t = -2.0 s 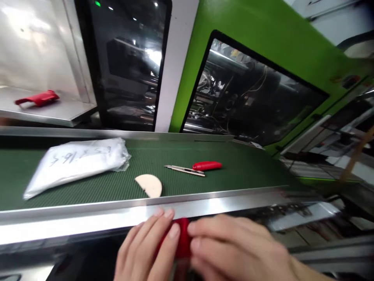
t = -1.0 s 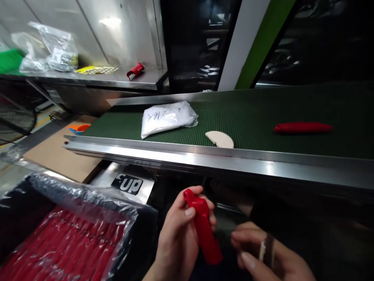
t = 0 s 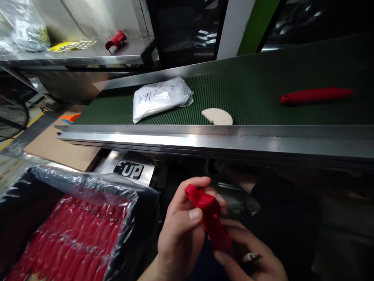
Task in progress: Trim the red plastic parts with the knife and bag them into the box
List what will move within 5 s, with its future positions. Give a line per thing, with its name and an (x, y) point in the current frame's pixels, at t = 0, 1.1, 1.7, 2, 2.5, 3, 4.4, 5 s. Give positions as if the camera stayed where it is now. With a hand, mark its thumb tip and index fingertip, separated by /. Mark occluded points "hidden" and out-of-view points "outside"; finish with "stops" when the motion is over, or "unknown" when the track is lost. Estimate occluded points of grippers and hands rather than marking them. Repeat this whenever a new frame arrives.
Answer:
red plastic handle part: (209, 219) (218, 194) (224, 196) (223, 195) (235, 200) (226, 234) (216, 245) (211, 239)
trimming knife with pale handle: (251, 258) (288, 235) (280, 218) (275, 214) (304, 204) (276, 195) (258, 199) (244, 215)
left hand: (199, 209)/(206, 182) (179, 184)/(192, 185) (187, 184)/(202, 183) (187, 185)/(203, 187) (209, 211)/(208, 195) (235, 206)/(233, 194) (210, 203)/(221, 212) (208, 196)/(218, 201)
right hand: (215, 250)/(215, 235) (258, 221)/(249, 211) (264, 201)/(257, 206) (264, 197)/(253, 197) (285, 190)/(265, 187) (249, 195)/(239, 190) (255, 216)/(234, 198) (251, 227)/(229, 209)

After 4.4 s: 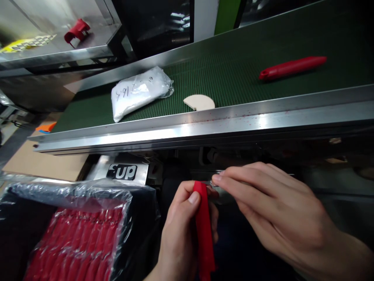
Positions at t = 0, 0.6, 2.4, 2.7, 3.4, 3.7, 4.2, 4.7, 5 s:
red plastic handle part: (204, 230) (199, 225) hidden hidden (226, 217) (224, 220) (223, 218) (221, 225) (219, 230)
trimming knife with pale handle: (234, 178) (225, 195) hidden hidden (299, 189) (285, 191) (281, 189) (274, 197) (269, 202)
left hand: (196, 191)/(208, 197) (193, 184)/(204, 187) unknown
right hand: (240, 195)/(217, 182) (238, 206)/(213, 193) unknown

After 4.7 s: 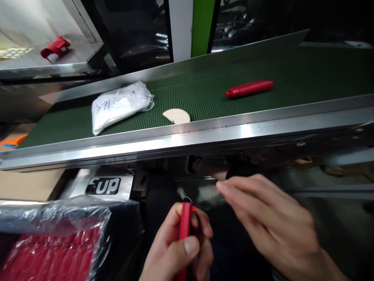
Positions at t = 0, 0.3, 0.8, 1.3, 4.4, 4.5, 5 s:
red plastic handle part: (186, 237) (184, 241) (190, 256) (180, 269) (196, 96) stops
red plastic handle part: (250, 89) (250, 89) (250, 89) (250, 89) (220, 160) (204, 183) (170, 228)
trimming knife with pale handle: (230, 205) (226, 209) (228, 189) (227, 206) hidden (259, 172) (205, 203)
right hand: (238, 198)/(220, 187) (225, 218)/(205, 209) (232, 205)/(215, 193) (229, 222)/(201, 219) unknown

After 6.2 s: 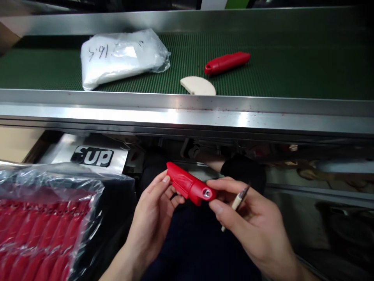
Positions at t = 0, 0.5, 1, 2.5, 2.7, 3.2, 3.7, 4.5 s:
red plastic handle part: (190, 185) (198, 185) (207, 180) (196, 231) (195, 232) (196, 230) (197, 235) (194, 230)
trimming knife with pale handle: (236, 205) (245, 193) (252, 188) (236, 186) (235, 186) (239, 194) (236, 183) (239, 196)
left hand: (172, 178)/(176, 173) (179, 186)/(184, 194) (180, 192)/(185, 183) (195, 204)/(198, 181) (195, 206)/(198, 183) (190, 201)/(195, 182) (191, 201)/(201, 181) (190, 198)/(197, 179)
right hand: (213, 202)/(208, 187) (226, 185)/(217, 172) (245, 172)/(234, 165) (232, 198)/(218, 184) (232, 197)/(217, 185) (227, 206)/(213, 192) (235, 200)/(221, 187) (230, 209)/(214, 196)

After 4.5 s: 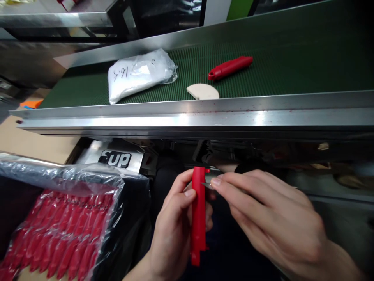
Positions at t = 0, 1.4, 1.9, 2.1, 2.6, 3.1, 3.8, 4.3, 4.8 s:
red plastic handle part: (199, 215) (195, 209) (200, 218) (201, 218) (200, 220) (207, 230) (200, 229) (200, 229) (201, 231)
trimming knife with pale handle: (240, 187) (247, 175) (259, 178) (260, 178) (251, 180) (256, 174) (260, 177) (261, 178) (257, 179)
left hand: (195, 188)/(202, 173) (219, 189)/(202, 172) (227, 199)/(206, 178) (224, 197)/(208, 179) (217, 196)/(216, 182) (218, 210)/(227, 190) (202, 194)/(223, 191) (202, 192)/(224, 190) (197, 191)/(239, 224)
right hand: (232, 199)/(215, 186) (247, 189)/(230, 176) (247, 190)/(228, 177) (245, 190)/(226, 177) (249, 193)/(231, 178) (252, 189)/(235, 175) (243, 192)/(224, 183) (247, 194)/(225, 185) (248, 196)/(225, 185)

